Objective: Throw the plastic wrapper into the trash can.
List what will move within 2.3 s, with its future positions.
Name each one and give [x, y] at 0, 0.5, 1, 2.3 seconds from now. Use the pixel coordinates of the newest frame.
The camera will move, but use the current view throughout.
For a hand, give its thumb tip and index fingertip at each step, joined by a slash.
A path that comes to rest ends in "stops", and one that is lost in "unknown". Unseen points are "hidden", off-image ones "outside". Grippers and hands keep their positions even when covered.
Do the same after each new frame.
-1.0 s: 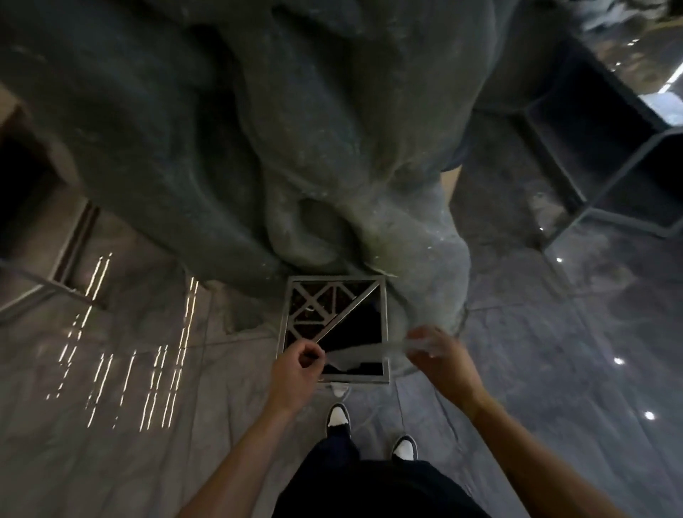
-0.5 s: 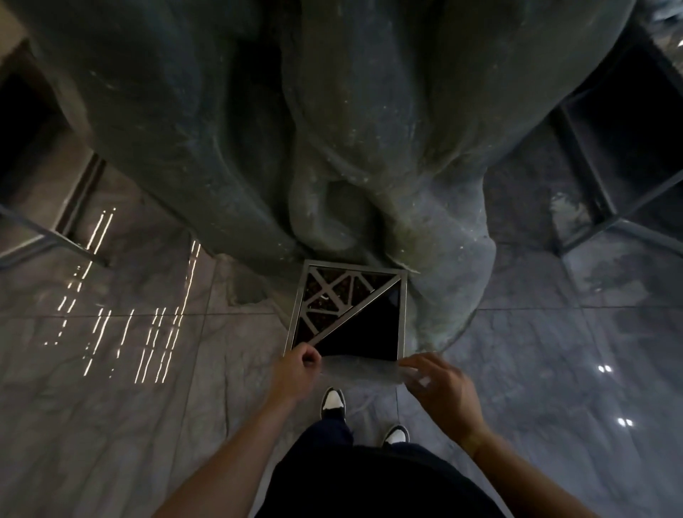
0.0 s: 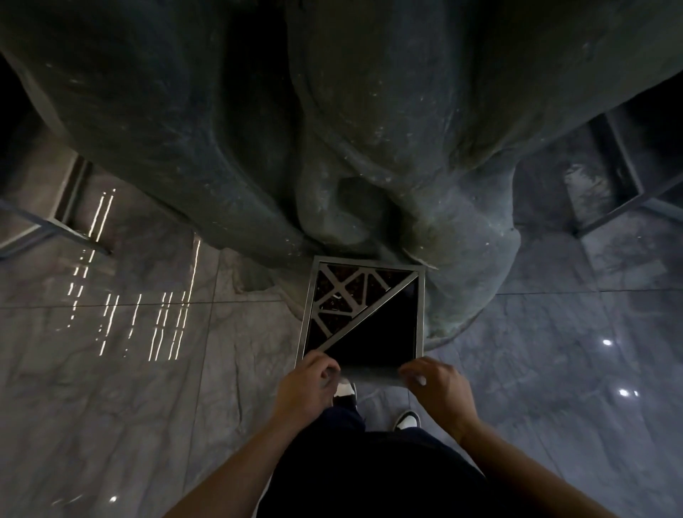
clear plastic wrapper: [371, 375] [370, 375] [367, 374] [429, 390]
left hand: [338, 376]/[338, 371] [336, 367]/[338, 365] [330, 369]/[333, 354] [325, 410]/[323, 405]
right hand: [407, 372]/[400, 372] [408, 373]/[398, 368] [403, 375]/[400, 355] [420, 385]/[419, 382]

